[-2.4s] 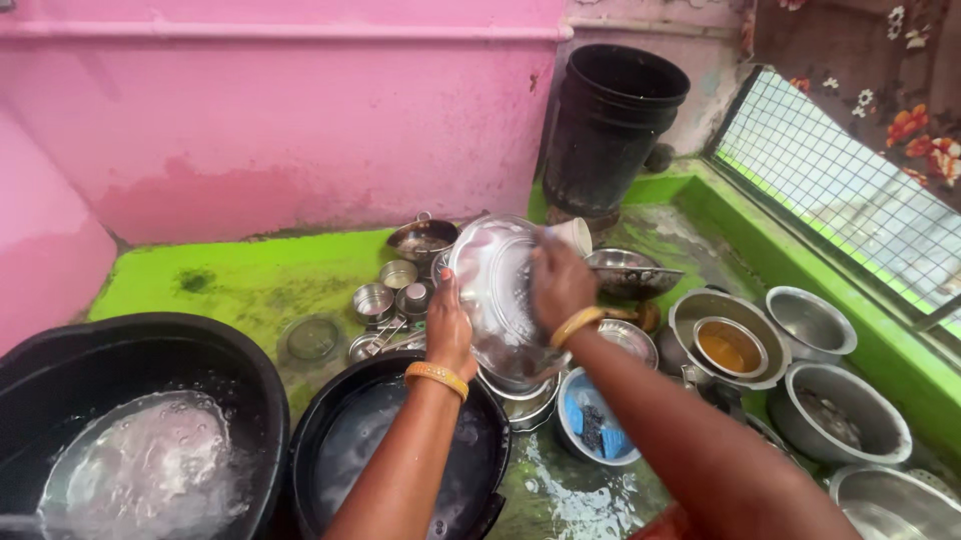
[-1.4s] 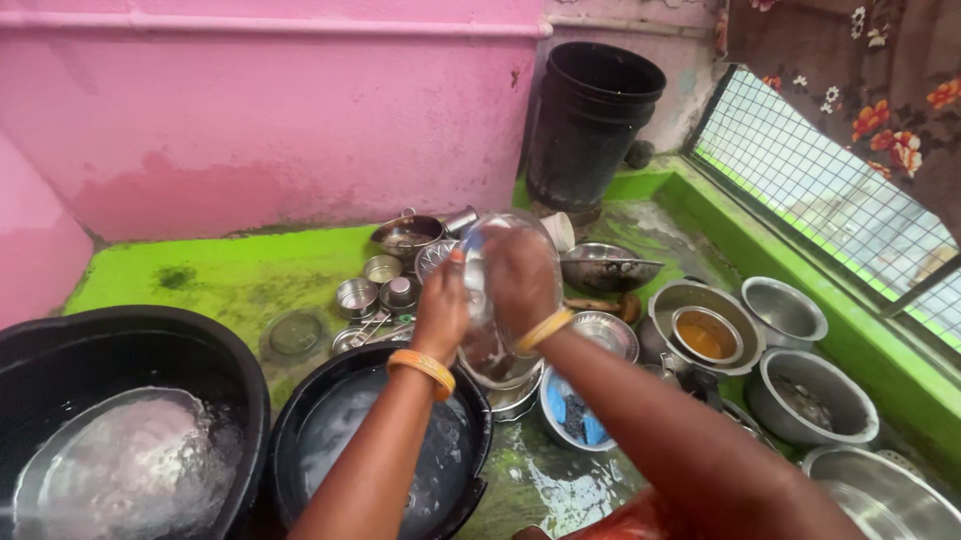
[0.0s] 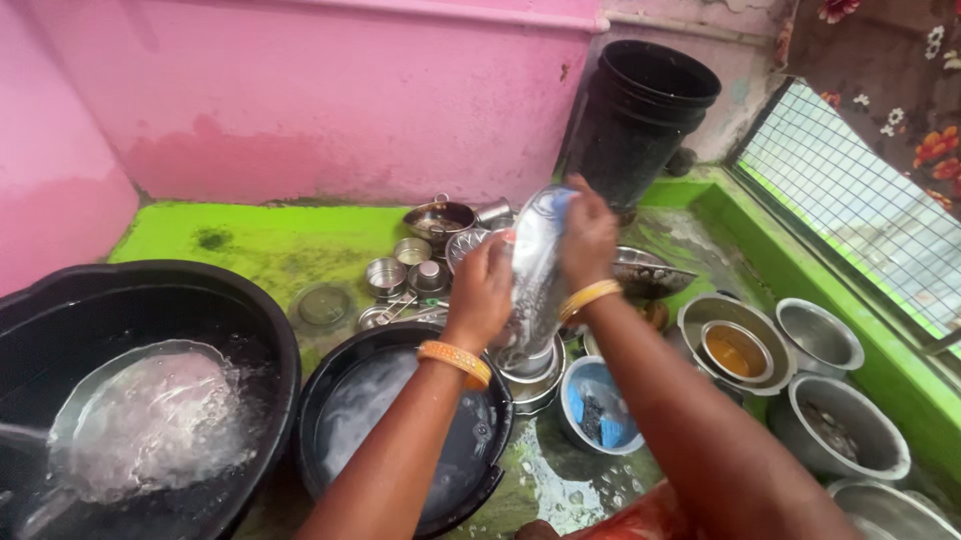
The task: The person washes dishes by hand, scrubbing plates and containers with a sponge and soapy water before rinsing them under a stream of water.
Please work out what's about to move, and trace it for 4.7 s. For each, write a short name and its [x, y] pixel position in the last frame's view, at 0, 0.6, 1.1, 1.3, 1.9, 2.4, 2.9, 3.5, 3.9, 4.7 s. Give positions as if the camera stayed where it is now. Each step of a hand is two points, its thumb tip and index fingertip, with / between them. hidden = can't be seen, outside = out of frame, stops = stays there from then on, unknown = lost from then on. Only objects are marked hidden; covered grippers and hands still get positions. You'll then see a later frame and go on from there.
round steel plate: [533, 279] [516, 267] [521, 275] [520, 267] [520, 270] [523, 287] [526, 276] [536, 271] [509, 259] [524, 268]
blue scrubbing cloth: [559, 204] [559, 199] [550, 203] [537, 206] [482, 236] [546, 215] [562, 203] [538, 202] [487, 228] [573, 222]
left hand: [507, 238]/[514, 249] [472, 228]/[493, 231] [471, 232]/[496, 245] [466, 223]/[490, 238] [455, 223]/[480, 234] [486, 235]/[501, 254] [467, 228]/[489, 232] [477, 234]/[500, 239] [429, 225]/[456, 221] [457, 221]/[484, 229]
right hand: [574, 197]/[569, 180] [576, 184]/[570, 173] [558, 200]/[556, 184] [545, 211]/[560, 177] [475, 271]/[477, 218] [563, 204]/[567, 191] [572, 196]/[573, 180] [538, 205]/[542, 177] [472, 274]/[473, 227] [584, 193]/[587, 183]

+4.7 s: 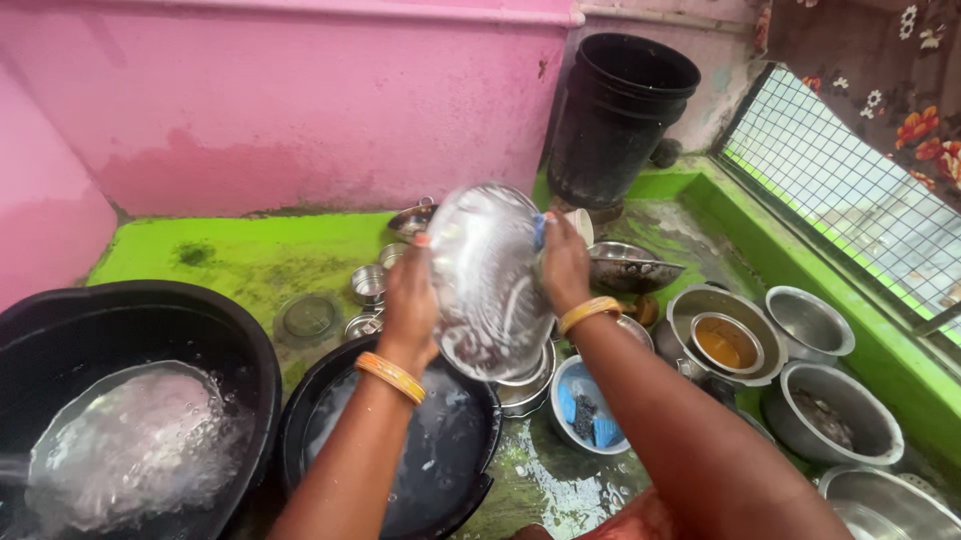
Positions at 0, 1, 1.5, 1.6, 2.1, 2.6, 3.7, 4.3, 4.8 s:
round steel plate: [490, 282] [497, 293] [490, 290] [470, 268] [488, 313] [486, 292] [492, 296] [490, 292] [484, 300]
blue scrubbing cloth: [539, 231] [543, 226] [532, 229] [538, 246] [516, 237] [451, 254] [516, 228] [509, 215] [475, 239]
left hand: [418, 239]/[448, 244] [439, 240]/[463, 244] [431, 244]/[452, 244] [405, 231]/[430, 229] [461, 251]/[479, 258] [418, 238]/[443, 240] [439, 242]/[463, 241] [450, 238]/[474, 244] [445, 243]/[469, 253]
right hand: [547, 202]/[551, 191] [553, 210]/[553, 181] [539, 223]/[543, 196] [551, 236]/[554, 219] [520, 232]/[529, 200] [452, 275]/[445, 227] [517, 232]/[521, 193] [501, 215]/[522, 173] [479, 243]/[489, 202]

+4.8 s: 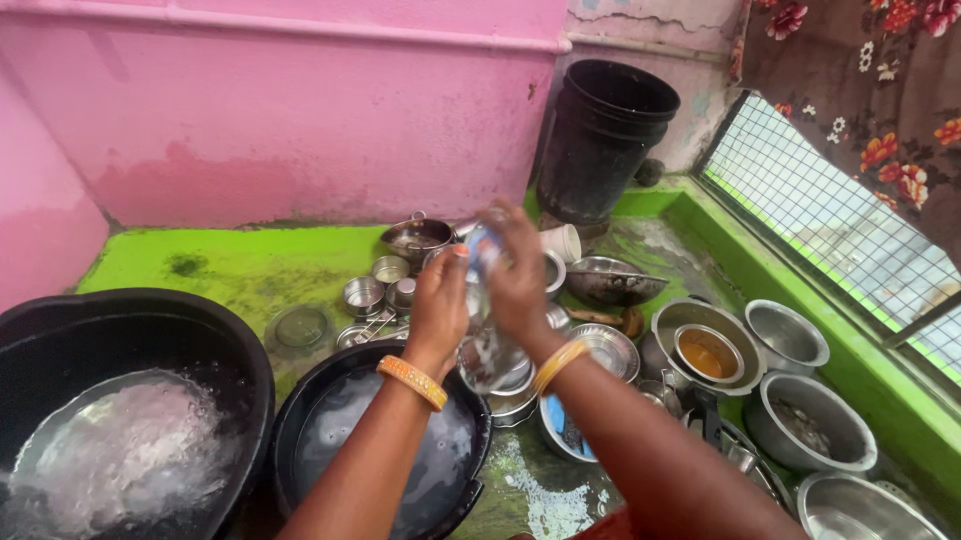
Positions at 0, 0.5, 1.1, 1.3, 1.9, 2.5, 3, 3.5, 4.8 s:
round steel plate: [490, 305] [491, 286] [494, 270] [494, 271] [476, 284] [474, 320] [479, 322] [480, 325] [500, 295]
blue scrubbing cloth: [482, 246] [456, 235] [444, 231] [453, 228] [460, 247] [477, 306] [481, 305] [478, 304] hidden
pale green scouring pad: hidden hidden [458, 325] [465, 318] [503, 305] [540, 259] [524, 255] [529, 232] [494, 220]
left hand: [454, 249]/[476, 259] [429, 242]/[455, 242] [429, 236]/[455, 239] [446, 232]/[459, 236] [432, 233]/[443, 240] [449, 278]/[446, 272] [451, 275]/[450, 278] [447, 278]/[450, 285] [434, 246]/[460, 255]
right hand: [486, 250]/[496, 211] [450, 286]/[448, 248] [466, 301]/[453, 248] [483, 288]/[466, 252] [489, 268]/[482, 254] [544, 245]/[533, 214] [524, 231]/[527, 228] [574, 199]/[569, 202] [488, 255]/[495, 202]

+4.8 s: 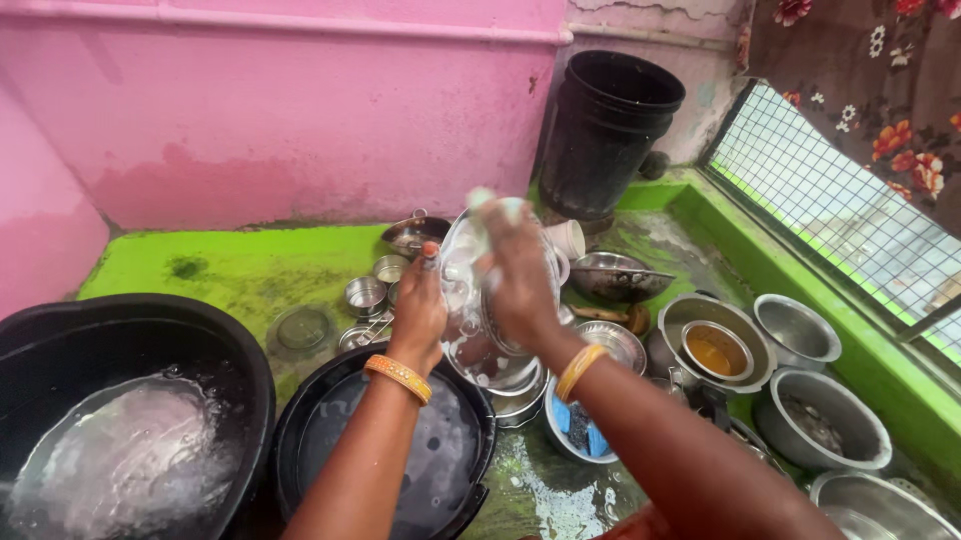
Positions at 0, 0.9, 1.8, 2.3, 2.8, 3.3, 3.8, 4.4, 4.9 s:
round steel plate: [495, 294] [492, 289] [480, 289] [496, 276] [488, 276] [499, 285] [503, 286] [517, 305] [507, 314]
pale green scouring pad: [486, 218] [468, 243] [507, 239] [547, 243] [487, 261] [489, 234] [493, 226] [553, 222] [536, 225]
left hand: [426, 245]/[453, 254] [423, 253]/[449, 246] [422, 256]/[448, 252] [438, 246]/[466, 248] [442, 245]/[466, 249] [456, 251]/[476, 259] [451, 253]/[475, 249] [487, 278]/[501, 269] [473, 265]/[488, 267]
right hand: [480, 254]/[487, 199] [458, 291]/[450, 241] [495, 264]/[501, 217] [531, 247]/[540, 211] [468, 298]/[486, 253] [500, 265]/[500, 218] [476, 264]/[481, 218] [547, 237]/[538, 202] [523, 242]/[535, 205]

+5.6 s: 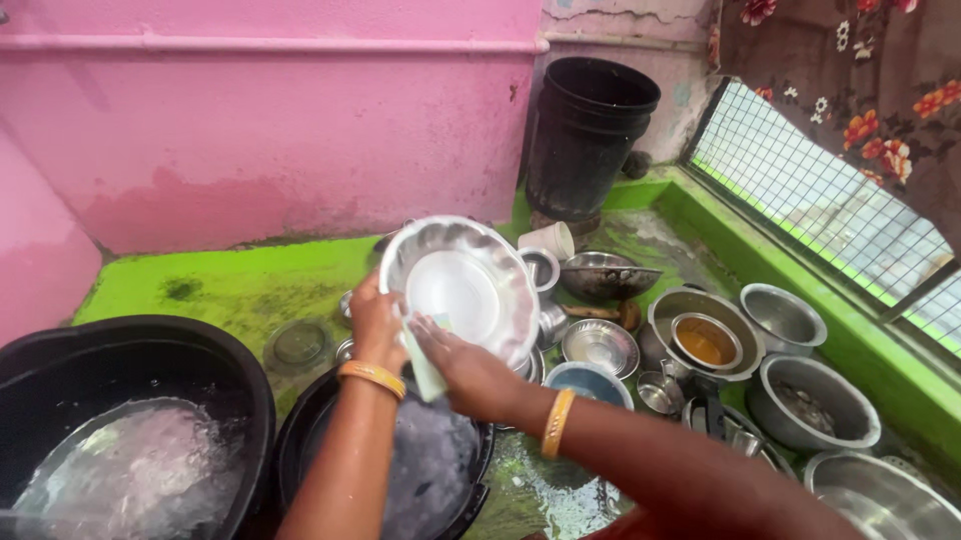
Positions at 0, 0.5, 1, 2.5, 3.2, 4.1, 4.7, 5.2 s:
round steel plate: [459, 297] [451, 337] [435, 319] [443, 303] [463, 366] [428, 339] [433, 341] [450, 342]
blue scrubbing cloth: hidden hidden [466, 354] hidden hidden [488, 297] [459, 375] [459, 353]
pale green scouring pad: [426, 357] [466, 271] [428, 385] [482, 303] [455, 288] [462, 334] [423, 402] [415, 337]
left hand: [403, 300]/[405, 269] [391, 315]/[416, 270] [371, 292]/[383, 270] [388, 288]/[392, 273] [436, 309]/[449, 295] [388, 305]/[399, 283] [373, 310]/[385, 291] [387, 321]/[395, 304]
right hand: [459, 381]/[424, 321] [523, 285]/[460, 295] [441, 397]/[395, 366] [443, 356]/[474, 279] [499, 281]/[448, 316] [496, 360]/[452, 360] [443, 417]/[396, 402] [394, 430]/[392, 346]

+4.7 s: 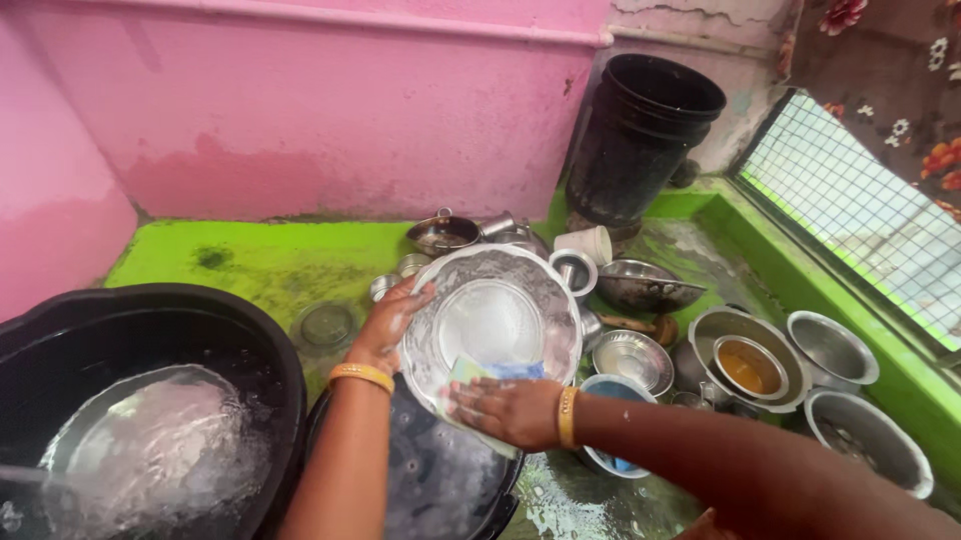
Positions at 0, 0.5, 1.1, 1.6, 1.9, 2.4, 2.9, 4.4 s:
round steel plate: [490, 333] [505, 335] [407, 412] [427, 414] [442, 373] [471, 359] [475, 336] [519, 333]
blue scrubbing cloth: [514, 370] [519, 349] hidden hidden hidden [514, 322] [516, 348] [512, 336]
pale green scouring pad: [475, 395] [475, 328] [396, 441] [412, 464] [449, 406] [497, 345] [478, 350] [487, 332]
left hand: [431, 294]/[444, 275] [442, 306]/[450, 289] [360, 371]/[365, 372] [362, 398]/[371, 389] [380, 364]/[391, 335] [406, 346]/[417, 312] [412, 333]/[419, 306] [468, 321]/[465, 328]
right hand: [493, 412]/[447, 391] [447, 422]/[449, 334] [418, 489]/[381, 441] [429, 495]/[396, 449] [480, 436]/[438, 407] [539, 363]/[497, 357] [511, 393]/[472, 366] [480, 382]/[465, 342]

